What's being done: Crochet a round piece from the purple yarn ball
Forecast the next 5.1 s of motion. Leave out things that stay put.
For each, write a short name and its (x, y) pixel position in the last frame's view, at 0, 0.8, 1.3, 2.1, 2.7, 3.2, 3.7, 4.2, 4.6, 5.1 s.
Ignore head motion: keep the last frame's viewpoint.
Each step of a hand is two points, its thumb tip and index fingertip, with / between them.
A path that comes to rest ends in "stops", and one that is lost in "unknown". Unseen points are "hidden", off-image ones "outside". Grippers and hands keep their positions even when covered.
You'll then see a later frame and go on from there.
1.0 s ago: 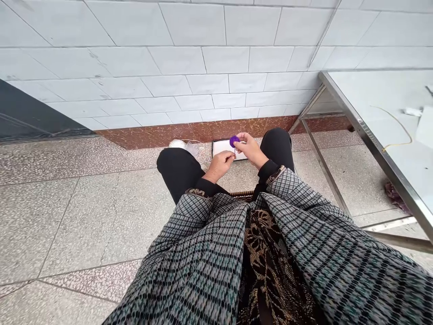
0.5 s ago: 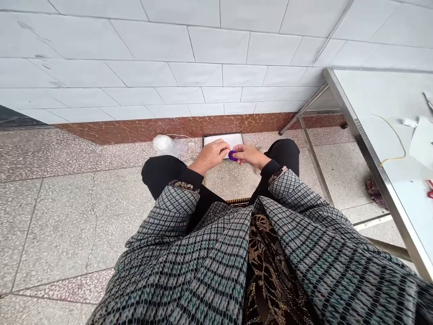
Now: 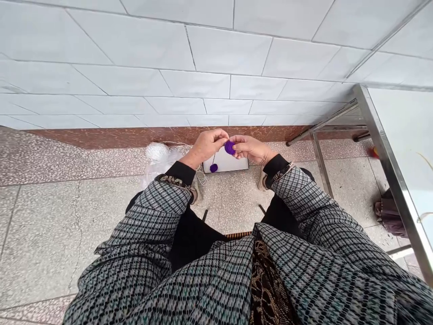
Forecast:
purple yarn ball: (230, 147) (236, 140) (232, 137) (234, 137) (231, 145) (237, 135) (231, 137) (232, 142) (232, 135) (234, 145)
left hand: (226, 141)/(228, 143) (226, 145)/(227, 151) (224, 140)/(226, 145) (227, 144)/(228, 149) (220, 137)/(222, 142) (234, 149)/(234, 154) (227, 142)/(229, 147) (224, 138)/(226, 142) (230, 143)/(231, 147) (225, 142)/(227, 147)
right hand: (229, 150)/(228, 143) (233, 145)/(235, 137) (229, 140)/(229, 135) (232, 139)/(233, 133) (226, 148)/(229, 143) (232, 138)/(237, 132) (225, 136)/(231, 134) (228, 143)/(233, 140) (225, 133)/(233, 132) (228, 146)/(232, 141)

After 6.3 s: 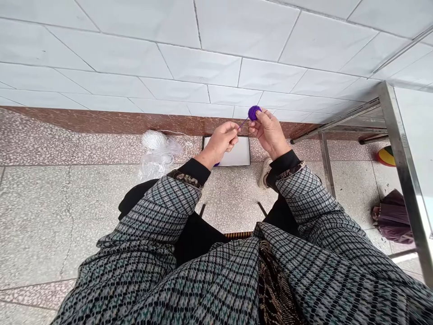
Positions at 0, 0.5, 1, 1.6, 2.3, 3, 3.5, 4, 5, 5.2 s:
purple yarn ball: (254, 113) (241, 143) (247, 120) (243, 129) (243, 133) (245, 128) (239, 146) (243, 126) (245, 120) (245, 127)
left hand: (238, 130)/(240, 133) (234, 134)/(234, 139) (243, 147)/(240, 153) (234, 134)/(234, 140) (229, 131)/(231, 136) (229, 133)/(230, 139) (228, 136)/(231, 141) (239, 146)/(238, 152) (242, 146)/(241, 152) (237, 140)/(239, 145)
right hand: (246, 105)/(251, 110) (239, 145)/(239, 138) (241, 121)/(247, 117) (240, 134)/(242, 125) (237, 134)/(240, 125) (239, 131)/(241, 123) (238, 152)/(237, 141) (237, 130)/(241, 121) (239, 121)/(244, 116) (241, 132)/(244, 124)

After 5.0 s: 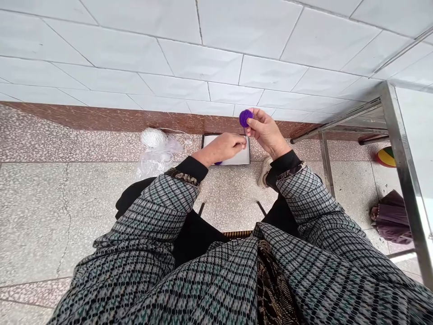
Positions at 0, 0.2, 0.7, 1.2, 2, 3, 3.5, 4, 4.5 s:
purple yarn ball: (246, 118) (245, 126) (242, 139) (247, 122) (246, 119) (231, 139) (240, 127) (240, 119) (239, 136)
left hand: (242, 145)/(241, 151) (237, 139)/(239, 144) (219, 121)/(223, 127) (229, 133)/(230, 138) (239, 148)/(238, 154) (222, 126)/(224, 132) (235, 141)/(236, 147) (234, 140)/(234, 147) (230, 135)/(231, 141)
right hand: (239, 120)/(244, 114) (241, 130)/(245, 123) (239, 144)/(236, 135) (243, 119)/(239, 120) (240, 123)/(243, 117) (228, 142)/(228, 135) (236, 130)/(239, 124) (235, 121)/(238, 117) (237, 140)/(236, 132)

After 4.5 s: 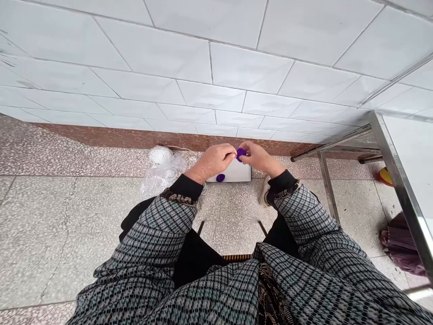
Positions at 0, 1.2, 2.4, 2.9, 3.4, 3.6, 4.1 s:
purple yarn ball: (242, 154) (236, 152) (245, 143) (237, 155) (240, 156) (237, 156) (245, 146)
left hand: (232, 154)/(234, 159) (229, 147)/(228, 152) (241, 167)/(237, 173) (230, 147)/(229, 153) (234, 153)/(235, 157) (230, 146)/(230, 152) (243, 166)/(238, 172)
right hand: (239, 159)/(239, 151) (234, 154)/(233, 148) (240, 144)/(246, 139) (235, 159)/(235, 152) (236, 157)/(240, 151) (232, 158)/(235, 153) (240, 146)/(246, 142)

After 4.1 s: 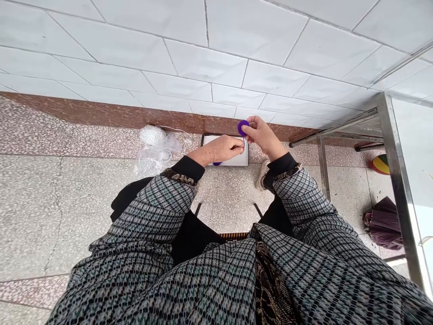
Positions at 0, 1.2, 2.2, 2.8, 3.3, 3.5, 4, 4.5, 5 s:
purple yarn ball: (244, 128) (237, 137) (244, 120) (235, 139) (243, 128) (239, 137) (242, 124) (236, 144) (244, 126)
small purple crocheted piece: (217, 162) (217, 162) (221, 153) (226, 147) stops
left hand: (240, 150)/(236, 156) (226, 128)/(227, 134) (234, 135)/(236, 140) (226, 127)/(229, 132) (237, 143)/(238, 149) (230, 133)/(232, 138) (235, 139)/(237, 144) (228, 130)/(230, 135) (237, 150)/(236, 155)
right hand: (238, 128)/(245, 124) (233, 140)/(235, 132) (236, 124)/(242, 116) (232, 142)/(234, 134) (237, 130)/(242, 125) (234, 140)/(238, 135) (238, 127)/(242, 120) (236, 148)/(235, 138) (240, 129)/(242, 122)

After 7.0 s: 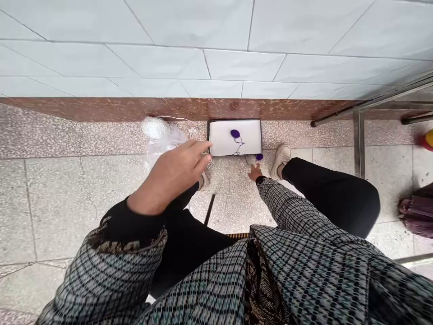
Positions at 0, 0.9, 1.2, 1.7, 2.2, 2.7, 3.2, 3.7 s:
purple yarn ball: (259, 156) (246, 154) (241, 141) hidden hidden hidden (227, 115) (247, 107)
left hand: (204, 157)/(210, 148) (216, 143)/(220, 139) (231, 91)/(241, 102) (243, 113)/(244, 101) (242, 106)/(242, 100) (215, 90)/(202, 80) (235, 118)/(227, 105) (243, 121)/(242, 106)

